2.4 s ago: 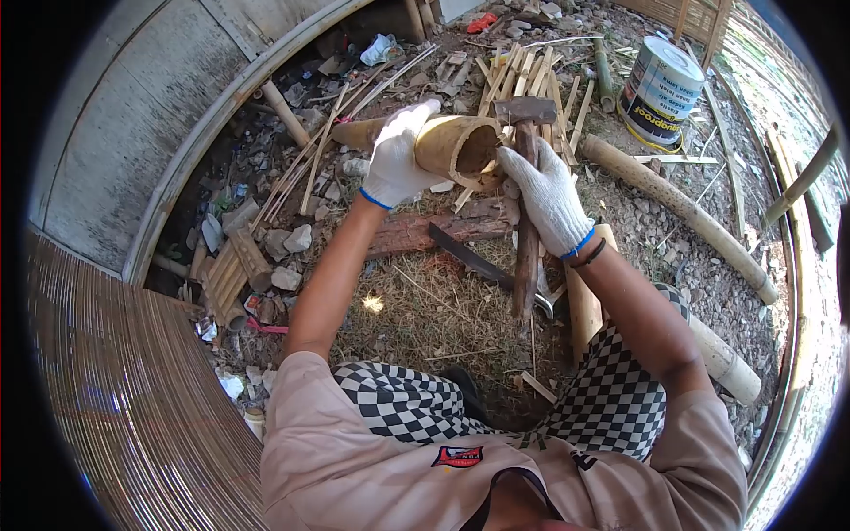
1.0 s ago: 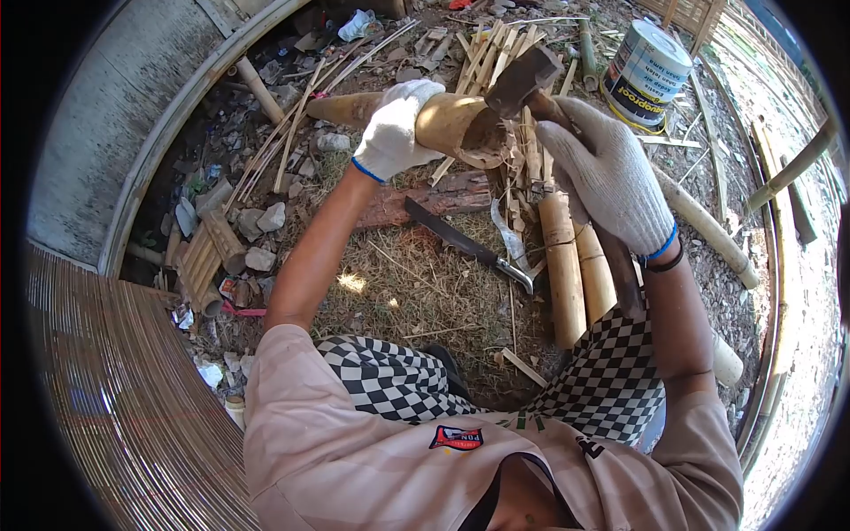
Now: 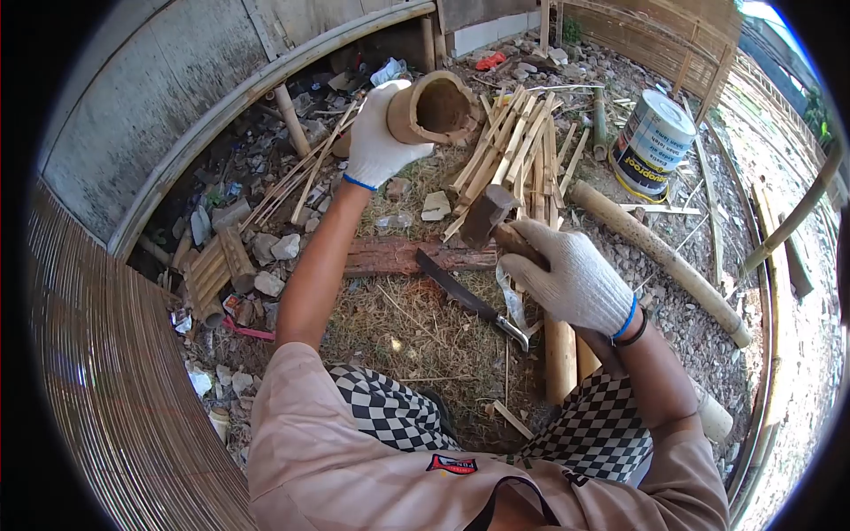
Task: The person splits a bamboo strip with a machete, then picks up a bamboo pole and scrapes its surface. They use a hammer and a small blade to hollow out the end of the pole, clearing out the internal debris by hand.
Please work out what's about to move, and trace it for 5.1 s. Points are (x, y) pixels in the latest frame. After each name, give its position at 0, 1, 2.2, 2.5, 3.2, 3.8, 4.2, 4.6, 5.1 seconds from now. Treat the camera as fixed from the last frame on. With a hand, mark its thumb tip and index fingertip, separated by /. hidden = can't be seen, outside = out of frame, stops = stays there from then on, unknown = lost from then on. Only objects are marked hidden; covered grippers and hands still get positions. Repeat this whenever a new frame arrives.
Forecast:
thick hollow bamboo pole: (422, 112) (329, 81) (357, 70) (379, 72) (489, 174) (460, 214) (473, 164) (426, 112) (399, 109)
wooden-handled hammer: (515, 242) (433, 330) stops
left hand: (430, 136)/(405, 85) (365, 102)/(309, 67) (384, 85)/(334, 57) (411, 97)/(363, 62) (497, 195)/(501, 149) (503, 255)/(513, 223) (487, 187)/(479, 137) (445, 140)/(409, 87) (420, 137)/(377, 86)
right hand: (510, 267)/(512, 243) (332, 114)/(346, 116) (371, 91)/(380, 115) (424, 72)/(412, 113) (530, 200)/(516, 225) (526, 275)/(537, 296) (516, 210)/(499, 229) (462, 151)/(436, 171) (432, 145)/(414, 166)

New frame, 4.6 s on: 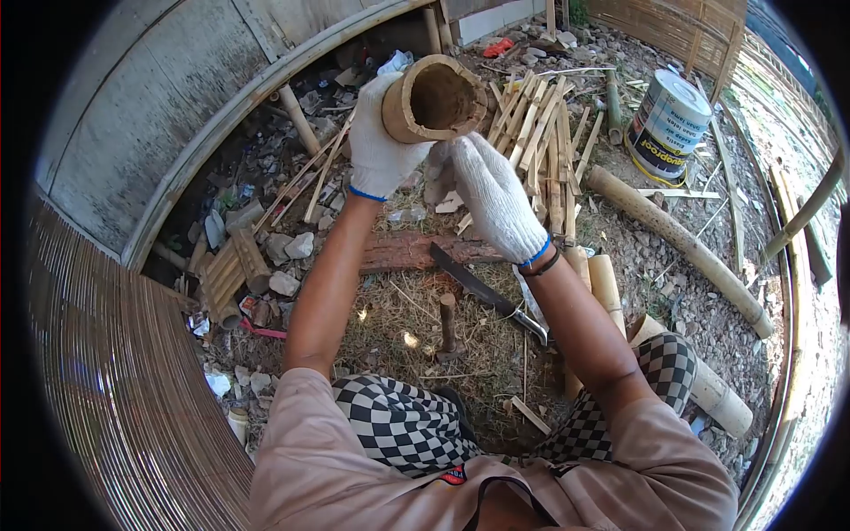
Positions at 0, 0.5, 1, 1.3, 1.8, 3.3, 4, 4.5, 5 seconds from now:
thick hollow bamboo pole: (422, 102) (394, 101) (405, 109) (424, 134) (469, 161) (453, 102) (452, 95) (482, 115) (499, 126)
left hand: (446, 130)/(402, 77) (420, 128)/(368, 79) (429, 140)/(384, 83) (449, 159)/(419, 103) (479, 164)/(465, 132) (444, 134)/(441, 115) (465, 120)/(446, 94) (474, 142)/(474, 117) (498, 154)/(502, 130)
right hand: (459, 142)/(434, 164) (427, 137)/(412, 160) (438, 128)/(441, 155) (479, 146)/(494, 176) (527, 188)/(533, 217) (456, 146)/(450, 155) (511, 235)/(523, 215) (478, 137)/(469, 170) (507, 154)/(500, 179)

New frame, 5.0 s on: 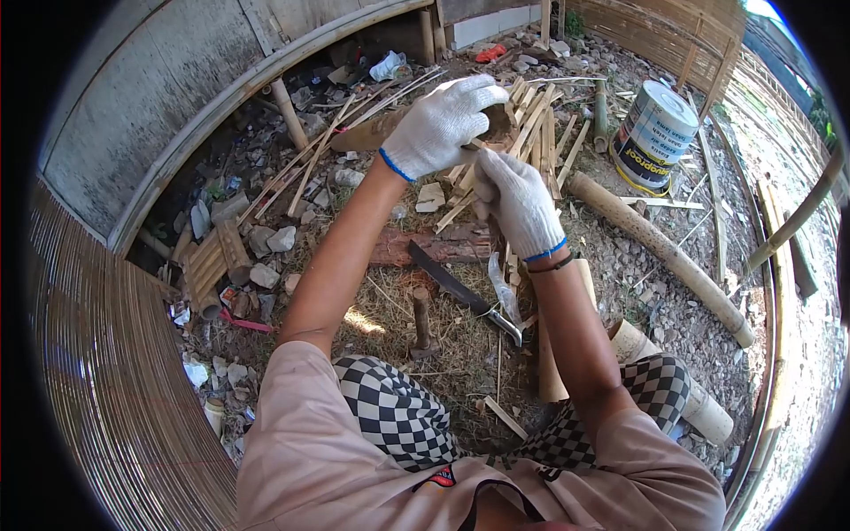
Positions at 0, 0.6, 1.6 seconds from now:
thick hollow bamboo pole: (478, 125) (469, 112) (441, 114)
left hand: (476, 152)/(481, 129) (461, 133)/(450, 118) (441, 126)/(427, 106)
right hand: (484, 152)/(476, 175) (462, 141)/(453, 163) (428, 152)/(424, 183)

